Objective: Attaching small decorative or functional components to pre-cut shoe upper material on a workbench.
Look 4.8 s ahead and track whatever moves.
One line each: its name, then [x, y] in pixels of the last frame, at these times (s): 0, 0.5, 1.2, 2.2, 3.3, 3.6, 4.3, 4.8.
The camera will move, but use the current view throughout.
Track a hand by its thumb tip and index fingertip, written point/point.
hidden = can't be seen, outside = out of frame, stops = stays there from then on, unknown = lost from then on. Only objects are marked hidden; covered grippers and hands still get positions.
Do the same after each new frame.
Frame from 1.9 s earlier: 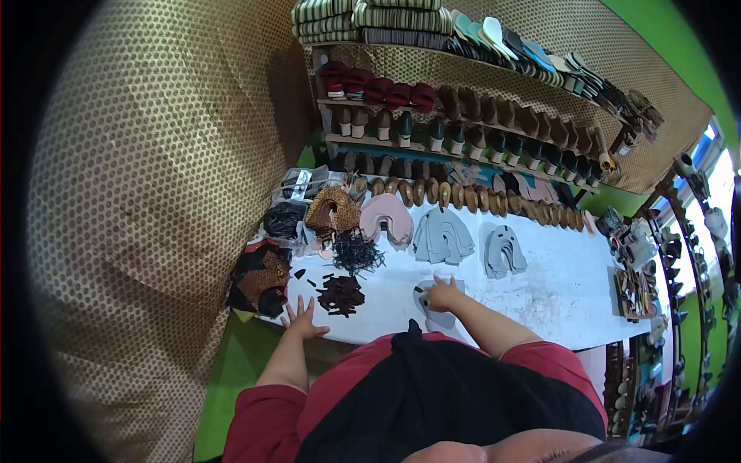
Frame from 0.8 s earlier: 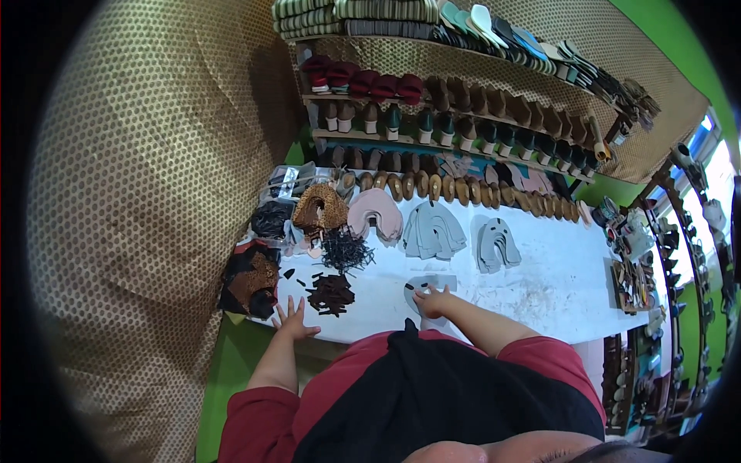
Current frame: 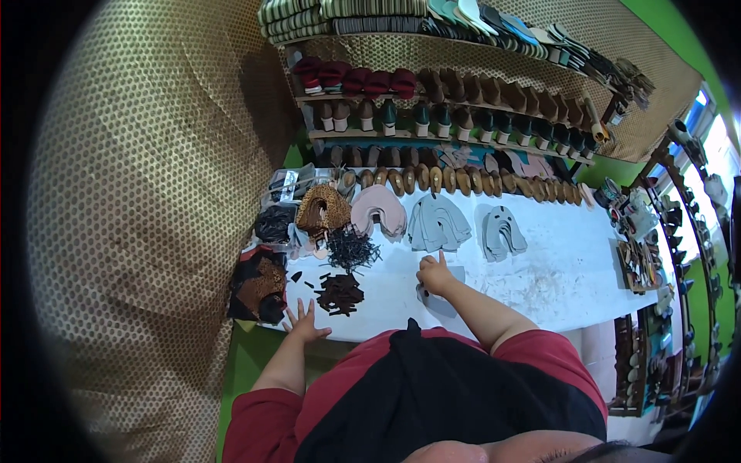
gray U-shaped shoe upper: [431, 289] [451, 292] [490, 297] [500, 229] stops
gray U-shaped shoe upper: [438, 216] [438, 216] [438, 216] [438, 216] [437, 215] [444, 222] [413, 283] hidden

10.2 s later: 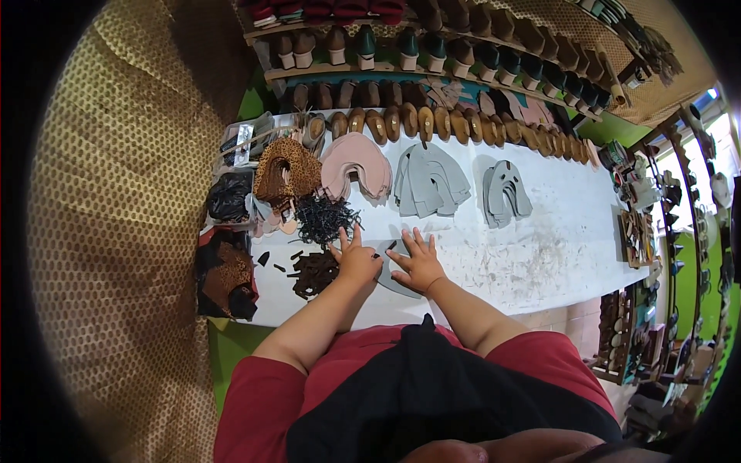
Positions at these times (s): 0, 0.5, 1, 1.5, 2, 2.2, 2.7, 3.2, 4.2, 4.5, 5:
left hand: [382, 262]/[372, 259] [388, 252]/[380, 252] [383, 256]/[373, 257] [388, 256]/[389, 254] [382, 255]/[381, 252] [386, 254]/[385, 253] [382, 253]/[380, 255] [379, 250]/[375, 252] [370, 256]/[370, 257] [367, 253]/[367, 251] [389, 278]/[385, 250]
right hand: [393, 274]/[389, 252] [394, 272]/[391, 252] [395, 272]/[388, 253] [404, 269]/[399, 255] [407, 265]/[400, 252] unknown

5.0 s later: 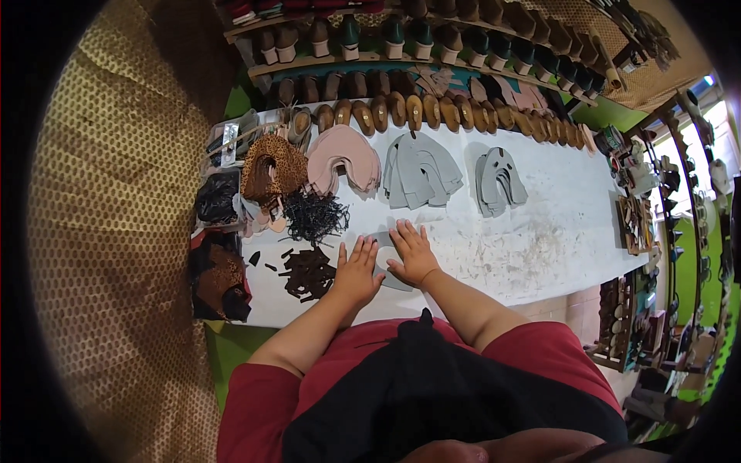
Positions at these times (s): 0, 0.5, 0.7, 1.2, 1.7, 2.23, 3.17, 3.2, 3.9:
small dark brown strip: hidden hidden hidden hidden hidden [341, 268] [380, 257] [379, 256] [373, 260]
left hand: [381, 273]/[375, 244] [373, 268]/[374, 242] [376, 267]/[374, 240] [335, 293]/[324, 260] [295, 294]/[275, 269] [297, 292]/[282, 271] [294, 292]/[281, 273] [294, 292]/[281, 273] [314, 283]/[303, 261]
right hand: [390, 262]/[393, 231] [389, 262]/[395, 230] [388, 261]/[394, 229] [392, 257]/[398, 226] [387, 258]/[388, 233] [344, 275]/[345, 272] [381, 259]/[383, 258] [381, 259]/[383, 257] [382, 281]/[376, 263]

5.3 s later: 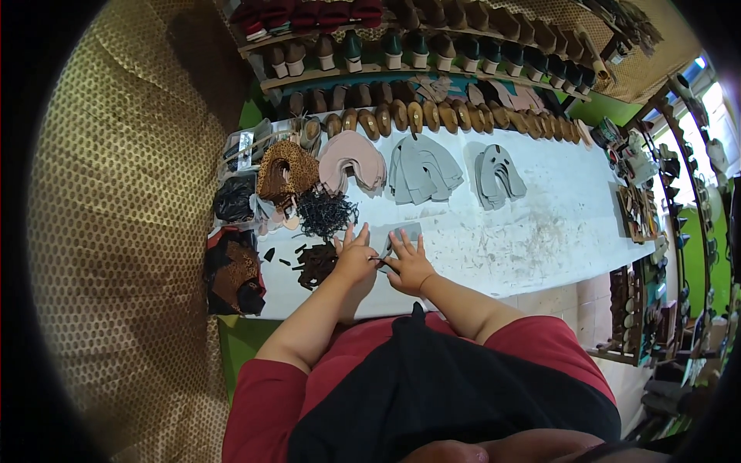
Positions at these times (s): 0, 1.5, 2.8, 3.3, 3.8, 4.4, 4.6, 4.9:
left hand: [375, 265]/[376, 260] [371, 254]/[370, 253] [373, 236]/[370, 213] [373, 253]/[362, 221] [318, 308]/[294, 277] [316, 301]/[298, 274] [320, 311]/[297, 275] [320, 321]/[296, 277]
right hand: [390, 275]/[385, 258] [390, 276]/[384, 262] [392, 269]/[393, 246] [391, 267]/[394, 244] [391, 259]/[392, 238] [391, 264]/[380, 239] [387, 269]/[379, 245] [382, 259]/[375, 235]

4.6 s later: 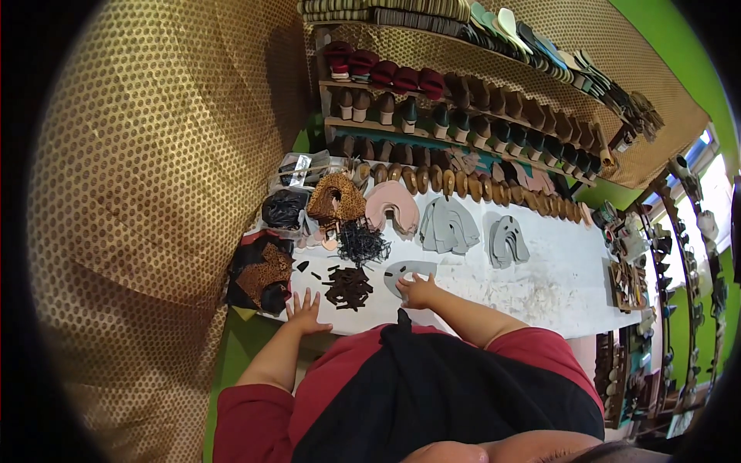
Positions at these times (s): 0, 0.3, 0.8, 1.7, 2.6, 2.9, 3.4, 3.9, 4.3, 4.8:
gray U-shaped shoe upper: [402, 278] [402, 278] [402, 278] [402, 278] [402, 278] [402, 278] [402, 278] [403, 283] [405, 285] [434, 259]
right hand: [402, 304]/[398, 283] [399, 295]/[396, 274] [403, 305]/[396, 285] [409, 284]/[397, 271] [405, 304]/[396, 290] [395, 303]/[391, 278] [390, 301]/[391, 274] [395, 285]/[385, 268] [402, 279]/[398, 276] [448, 262]/[448, 255]

